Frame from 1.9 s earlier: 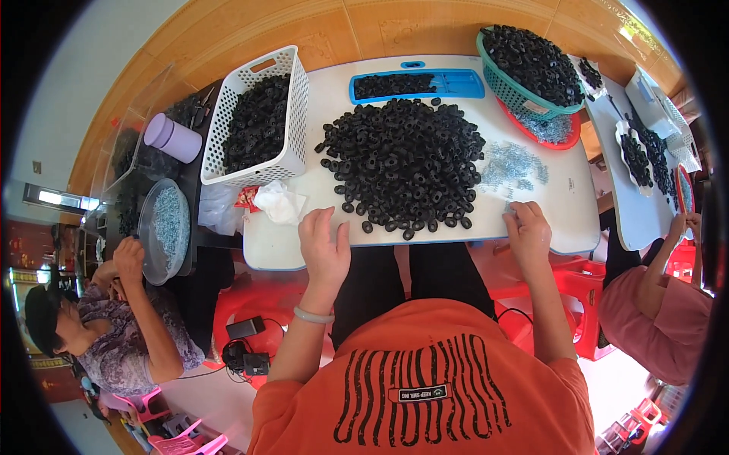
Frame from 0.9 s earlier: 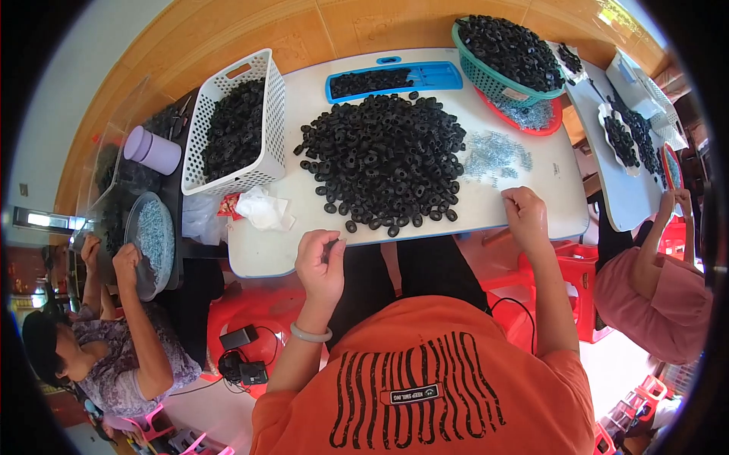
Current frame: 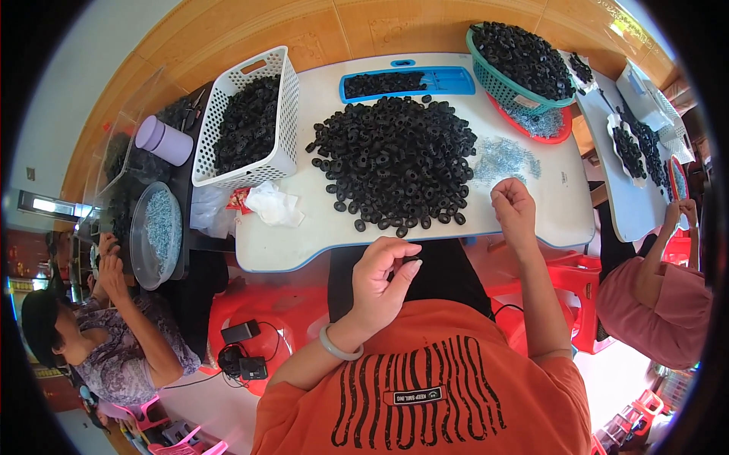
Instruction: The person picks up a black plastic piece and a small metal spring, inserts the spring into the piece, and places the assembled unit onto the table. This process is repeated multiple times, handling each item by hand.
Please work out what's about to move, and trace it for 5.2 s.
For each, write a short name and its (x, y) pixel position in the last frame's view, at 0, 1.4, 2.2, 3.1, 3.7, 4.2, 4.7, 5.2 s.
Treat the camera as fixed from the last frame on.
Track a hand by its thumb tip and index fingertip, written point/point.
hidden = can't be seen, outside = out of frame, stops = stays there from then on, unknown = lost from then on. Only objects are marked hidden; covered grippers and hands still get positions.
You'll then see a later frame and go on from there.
black oval plastic piece: (408, 258) hidden hidden (371, 292) hidden hidden hidden hidden
small metal spring: hidden (395, 301) (382, 300) (374, 290) (375, 280) (385, 277) (400, 275) (409, 276)
left hand: (412, 277)/(413, 264) (389, 316)/(388, 297) (370, 305)/(368, 299) (376, 299)/(370, 293) (368, 287)/(366, 280) (386, 285)/(378, 282) (390, 278)/(389, 274) (408, 282)/(403, 276)
right hand: (493, 208)/(493, 207) (399, 308)/(401, 303) (376, 317)/(381, 297) (380, 303)/(383, 284) (376, 289)/(376, 290) (381, 284)/(386, 282) (398, 287)/(396, 283) (409, 285)/(410, 281)

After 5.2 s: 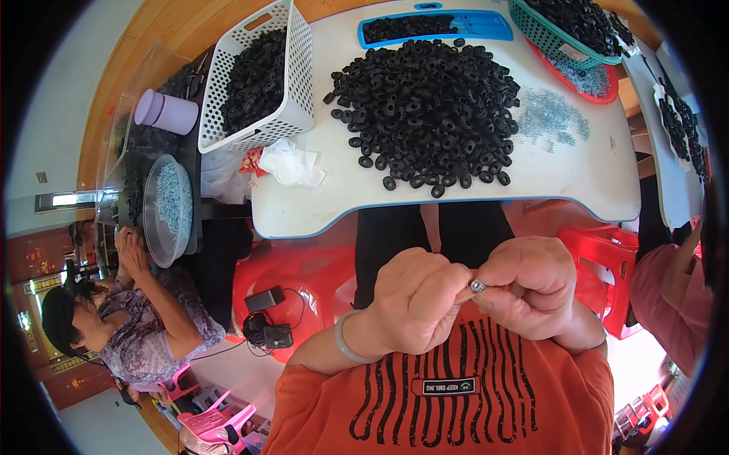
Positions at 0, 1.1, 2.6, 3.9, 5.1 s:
small metal spring: (475, 286) (487, 285) (505, 266) (458, 224) (458, 259)
left hand: (471, 294)/(464, 286) (482, 298)/(475, 303) (503, 286)/(493, 275) (458, 238)/(448, 233) (454, 278)/(447, 274)
right hand: (474, 304)/(479, 299) (483, 304)/(491, 303) (519, 286)/(522, 281) (472, 242)/(472, 245) (467, 269)/(469, 271)

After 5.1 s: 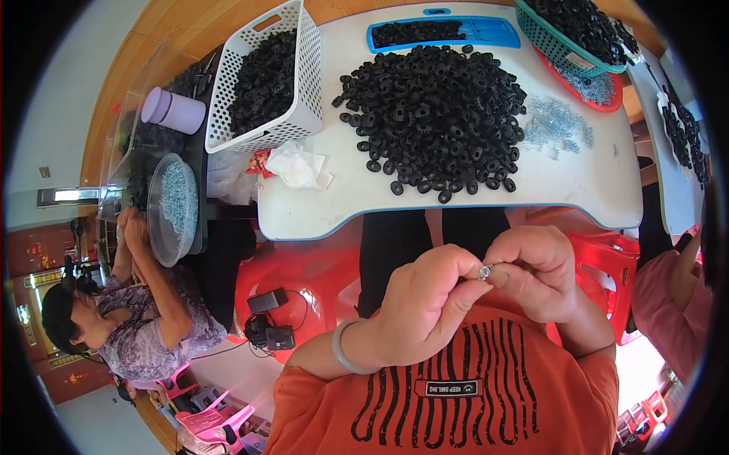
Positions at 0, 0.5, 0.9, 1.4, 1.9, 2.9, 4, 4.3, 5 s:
small metal spring: (483, 272) (488, 318) (491, 327) (474, 285) (478, 303) (466, 300) (479, 314) (486, 315) (480, 312)
left hand: (478, 290)/(473, 286) (493, 349)/(499, 314) (491, 346)/(492, 330) (464, 299)/(459, 295) (469, 315)/(471, 302) (458, 305)/(452, 313) (472, 321)/(463, 325) (486, 325)/(474, 320) (478, 334)/(484, 311)
right hand: (491, 281)/(493, 283) (491, 326)/(482, 336) (489, 328)/(487, 337) (470, 303)/(471, 311) (477, 301)/(469, 327) (465, 318)/(473, 317) (475, 325)/(482, 324) (487, 322)/(495, 325) (483, 319)/(477, 321)

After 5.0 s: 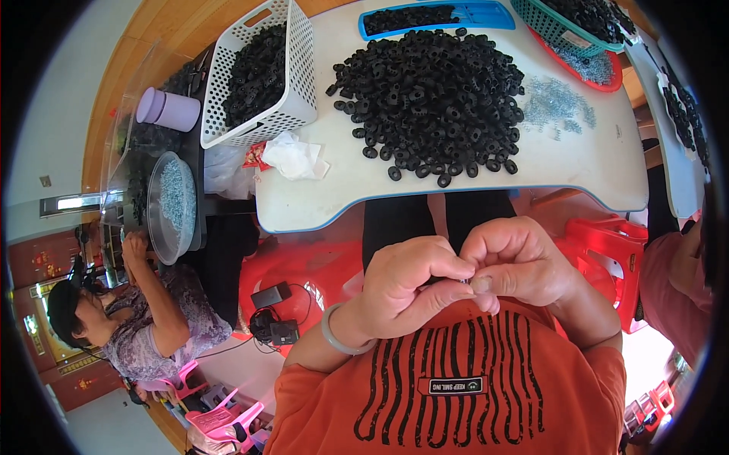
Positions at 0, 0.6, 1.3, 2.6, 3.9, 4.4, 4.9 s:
black oval plastic piece: (461, 280) (446, 265) (429, 249) hidden (563, 201) (517, 241) (443, 293)
small metal spring: (468, 281) (453, 265) (436, 248) (552, 209) (568, 203) (536, 240) (468, 303)
left hand: (468, 310)/(473, 278) (444, 262)/(441, 254) (437, 265)/(431, 245) (546, 213)/(534, 221) (562, 214)/(555, 215) (573, 233)/(570, 231) (448, 325)/(451, 278)
right hand: (473, 289)/(466, 293) (452, 268)/(447, 271) (442, 253)/(440, 258) (549, 229)/(554, 219) (605, 162)/(609, 151) (575, 256)/(598, 212) (471, 318)/(467, 296)

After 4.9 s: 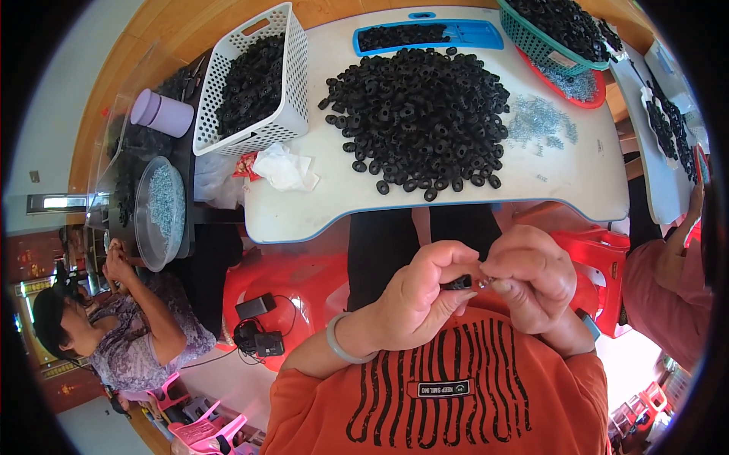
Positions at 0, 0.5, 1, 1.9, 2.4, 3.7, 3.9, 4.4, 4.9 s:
black oval plastic piece: (458, 282) (446, 305) (365, 291) (82, 89) (95, 28) hidden outside outside outside
small metal spring: (482, 283) (417, 287) (371, 289) (85, 82) (101, 18) hidden hidden hidden hidden
left hand: (462, 308)/(464, 270) (455, 322)/(447, 284) (367, 316)/(364, 295) (61, 139)/(69, 123) (67, 63)/(82, 49) unknown
right hand: (484, 295)/(482, 278) (457, 322)/(446, 306) (440, 250)/(435, 240) unknown

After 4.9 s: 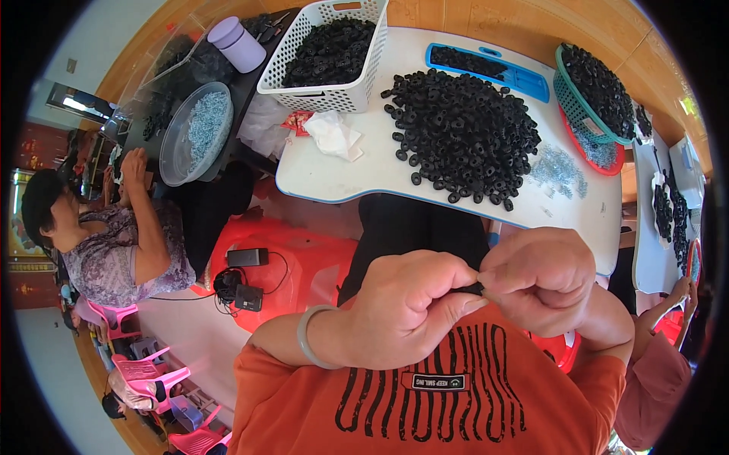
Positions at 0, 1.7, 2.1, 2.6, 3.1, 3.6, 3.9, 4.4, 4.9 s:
black oval plastic piece: (401, 155) (401, 155) (401, 155) (401, 155) (401, 155) (474, 51) (499, 77) (548, 97) (615, 139)
small black plastic plunger: hidden hidden hidden hidden outside (553, 14) hidden hidden hidden
left hand: (479, 313)/(473, 294) outside (480, 6)/(477, 2) (469, 9)/(464, 1) (455, 35)/(451, 23) (469, 63)/(469, 52) (496, 85)/(494, 77) (584, 145)/(584, 135) (615, 154)/(615, 138)
right hand: (489, 296)/(490, 303) (598, 24)/(600, 30) outside outside outside (543, 19)/(545, 20) (621, 92)/(616, 88) (632, 182)/(634, 176) (613, 187)/(616, 187)

